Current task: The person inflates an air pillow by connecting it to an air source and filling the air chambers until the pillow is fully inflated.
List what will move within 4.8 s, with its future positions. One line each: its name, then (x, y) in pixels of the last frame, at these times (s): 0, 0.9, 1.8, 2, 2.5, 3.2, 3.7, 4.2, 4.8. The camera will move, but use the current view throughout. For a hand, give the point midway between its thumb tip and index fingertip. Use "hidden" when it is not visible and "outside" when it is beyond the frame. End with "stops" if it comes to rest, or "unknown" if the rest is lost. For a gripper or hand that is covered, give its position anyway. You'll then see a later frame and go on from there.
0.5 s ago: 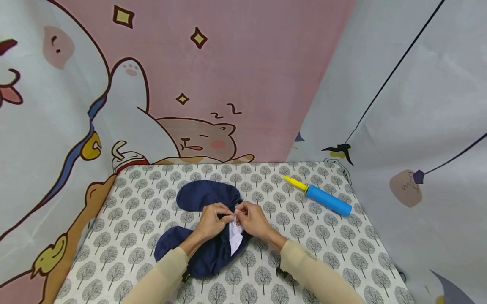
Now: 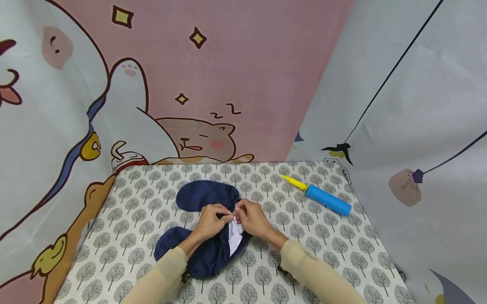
blue hand pump with yellow nozzle: (320, 197) (320, 197) (320, 197) (320, 197) (320, 196) (319, 195) (319, 195) (312, 196) (284, 210)
right hand: (240, 211) (246, 206) (300, 194) (312, 193) (324, 194) (324, 195) (326, 195) (319, 195) (291, 209)

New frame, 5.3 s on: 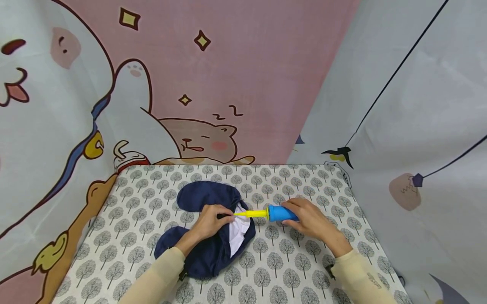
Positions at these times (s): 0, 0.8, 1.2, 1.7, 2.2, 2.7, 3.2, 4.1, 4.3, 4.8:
left hand: (239, 217) (238, 215) (238, 214) (238, 215) (237, 213) (237, 213) (238, 215) (262, 211) (264, 213) (265, 214)

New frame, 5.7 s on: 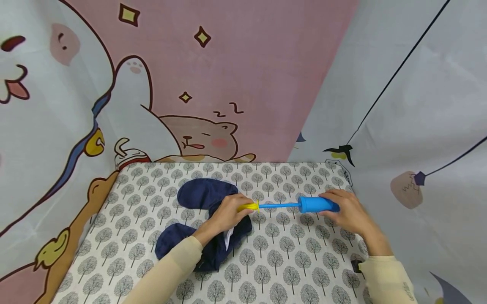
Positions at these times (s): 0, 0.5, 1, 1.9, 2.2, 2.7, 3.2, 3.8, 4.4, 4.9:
blue hand pump with yellow nozzle: (298, 204) (290, 206) (280, 206) (291, 204) (297, 201) (288, 201) (277, 202) (285, 201) (295, 199) (286, 202)
right hand: (325, 206) (314, 208) (294, 208) (316, 205) (326, 201) (309, 201) (290, 203) (303, 202) (324, 200) (306, 204)

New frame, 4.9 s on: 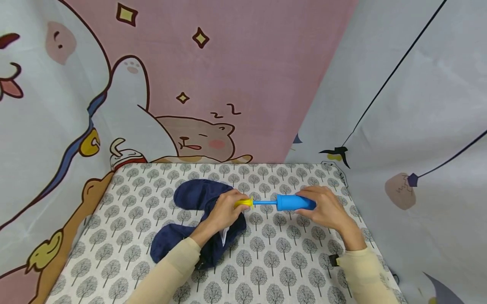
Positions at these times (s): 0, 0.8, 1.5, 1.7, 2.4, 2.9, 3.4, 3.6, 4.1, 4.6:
blue hand pump with yellow nozzle: (282, 203) (270, 204) (291, 202) (293, 202) (279, 203) (273, 205) (289, 203) (293, 202) (286, 205) (276, 204)
right hand: (302, 204) (283, 206) (319, 205) (321, 205) (295, 204) (286, 207) (314, 204) (320, 204) (308, 206) (290, 205)

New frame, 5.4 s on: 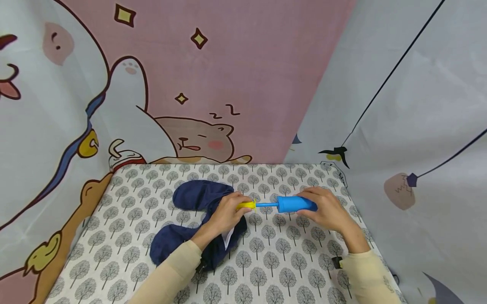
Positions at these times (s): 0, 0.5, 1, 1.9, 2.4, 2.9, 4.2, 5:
blue hand pump with yellow nozzle: (283, 204) (293, 203) (283, 205) (275, 206) (290, 205) (287, 205) stops
right hand: (303, 205) (323, 204) (303, 206) (291, 207) (316, 206) (311, 206) stops

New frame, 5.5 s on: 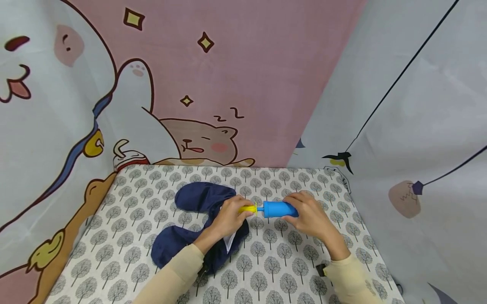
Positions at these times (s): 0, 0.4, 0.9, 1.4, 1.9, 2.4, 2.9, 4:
blue hand pump with yellow nozzle: (275, 209) (276, 211) (289, 210) (295, 208) (283, 208) (274, 209) (287, 209) (280, 207)
right hand: (289, 210) (290, 211) (313, 210) (323, 209) (302, 207) (287, 211) (310, 211) (298, 208)

